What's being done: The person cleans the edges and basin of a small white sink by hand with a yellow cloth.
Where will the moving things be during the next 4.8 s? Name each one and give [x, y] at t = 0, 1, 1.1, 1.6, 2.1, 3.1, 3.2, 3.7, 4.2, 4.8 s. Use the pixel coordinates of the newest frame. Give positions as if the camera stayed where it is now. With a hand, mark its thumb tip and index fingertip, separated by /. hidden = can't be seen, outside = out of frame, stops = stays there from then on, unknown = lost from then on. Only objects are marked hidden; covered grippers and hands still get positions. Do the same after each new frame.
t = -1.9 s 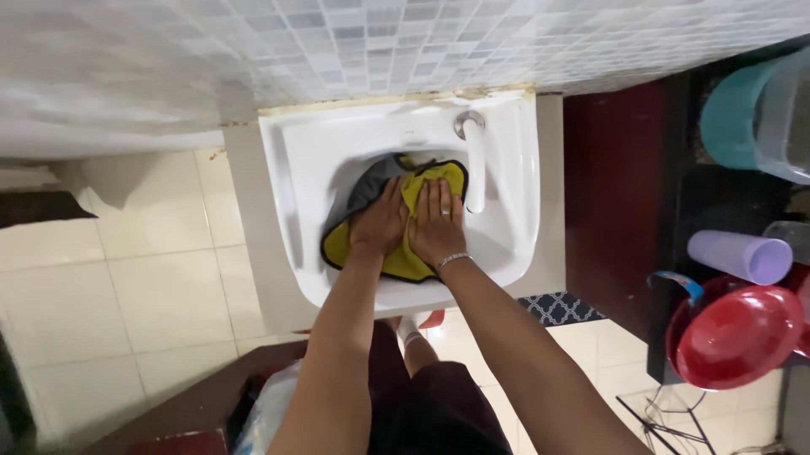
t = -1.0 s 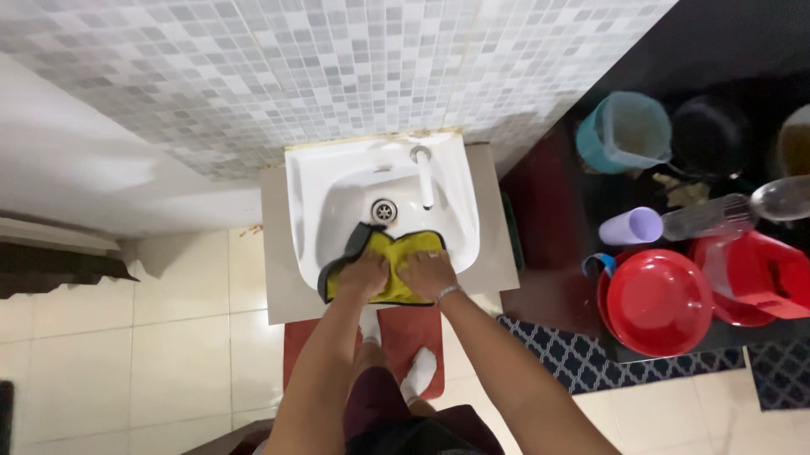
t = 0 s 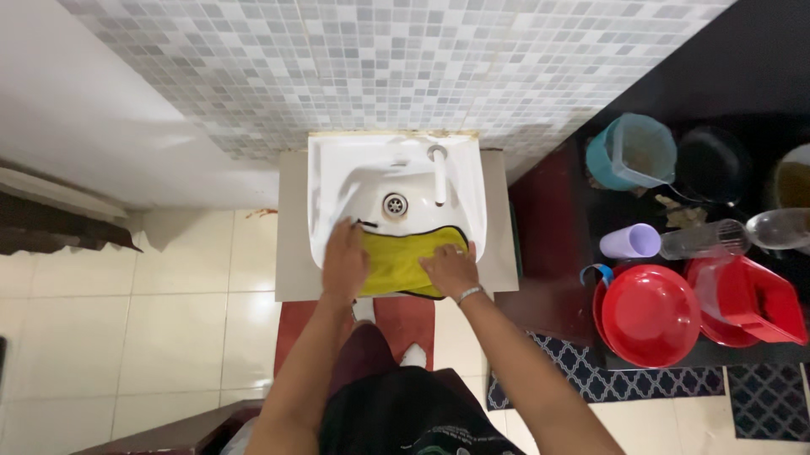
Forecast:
yellow cloth with dark trim: [402, 262] [393, 214] [393, 215] [396, 242] [398, 281] [395, 234] [395, 233] [396, 223] [396, 248] [413, 290]
left hand: [359, 249]/[356, 224] [390, 203]/[390, 183] [389, 205]/[390, 183] [391, 236]/[387, 223] [376, 284]/[369, 263] [388, 223]/[380, 201] [388, 218]/[383, 196] [390, 200]/[391, 176] [389, 240]/[387, 225] [398, 310]/[389, 274]
right hand: [422, 261]/[437, 250] [393, 207]/[402, 184] [393, 212]/[401, 188] [399, 239]/[406, 231] [420, 289]/[427, 265] [395, 225]/[409, 205] [393, 222]/[405, 202] [395, 205]/[401, 186] [401, 241]/[405, 228] [431, 311]/[436, 275]

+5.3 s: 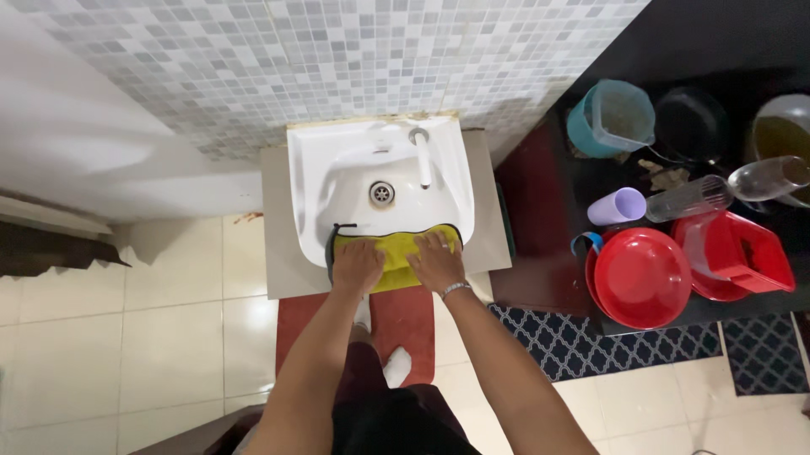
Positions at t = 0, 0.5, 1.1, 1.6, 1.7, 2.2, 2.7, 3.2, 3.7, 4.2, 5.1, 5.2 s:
yellow cloth with dark trim: [396, 258] [382, 214] [378, 194] [392, 244] [394, 255] [414, 262] [422, 228] [428, 193] [437, 179] [446, 191] [386, 269] [383, 268]
left hand: [380, 252]/[372, 242] [374, 201]/[360, 180] [375, 174]/[379, 151] [387, 236]/[386, 223] [387, 249]/[386, 243] [417, 290]/[401, 250] [426, 245]/[412, 234] [426, 214]/[412, 191] [429, 196]/[408, 177] [442, 220]/[424, 214] [350, 298]/[332, 265] [338, 296]/[315, 268]
right hand: [410, 258]/[418, 238] [385, 209]/[399, 190] [379, 187]/[388, 172] [397, 238]/[403, 231] [400, 252]/[408, 241] [430, 267]/[443, 238] [437, 222]/[448, 188] [438, 173]/[435, 137] [428, 154]/[427, 119] [441, 169]/[432, 141] [418, 299]/[411, 263] [412, 300]/[405, 264]

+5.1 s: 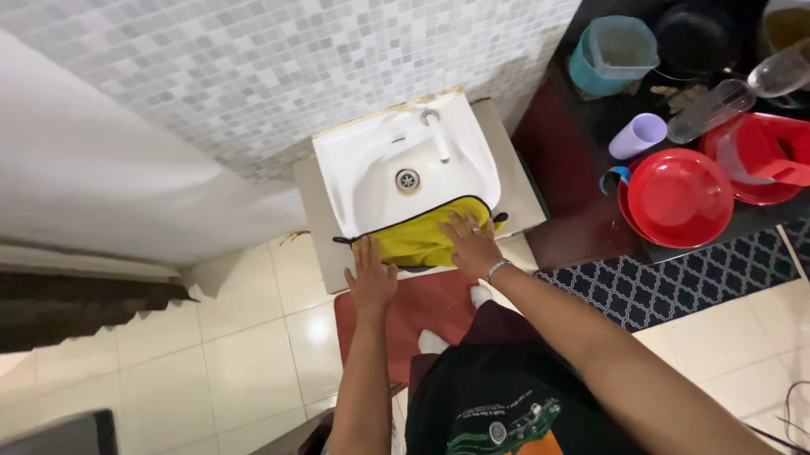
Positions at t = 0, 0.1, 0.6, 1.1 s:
yellow cloth with dark trim: [421, 235] [419, 235] [411, 236] [372, 202]
left hand: [393, 267]/[372, 239] [383, 267]/[358, 245] [405, 261]/[386, 238] [357, 193]/[341, 173]
right hand: [457, 258]/[445, 226] [451, 260]/[439, 227] [415, 251]/[404, 221] [401, 208]/[396, 191]

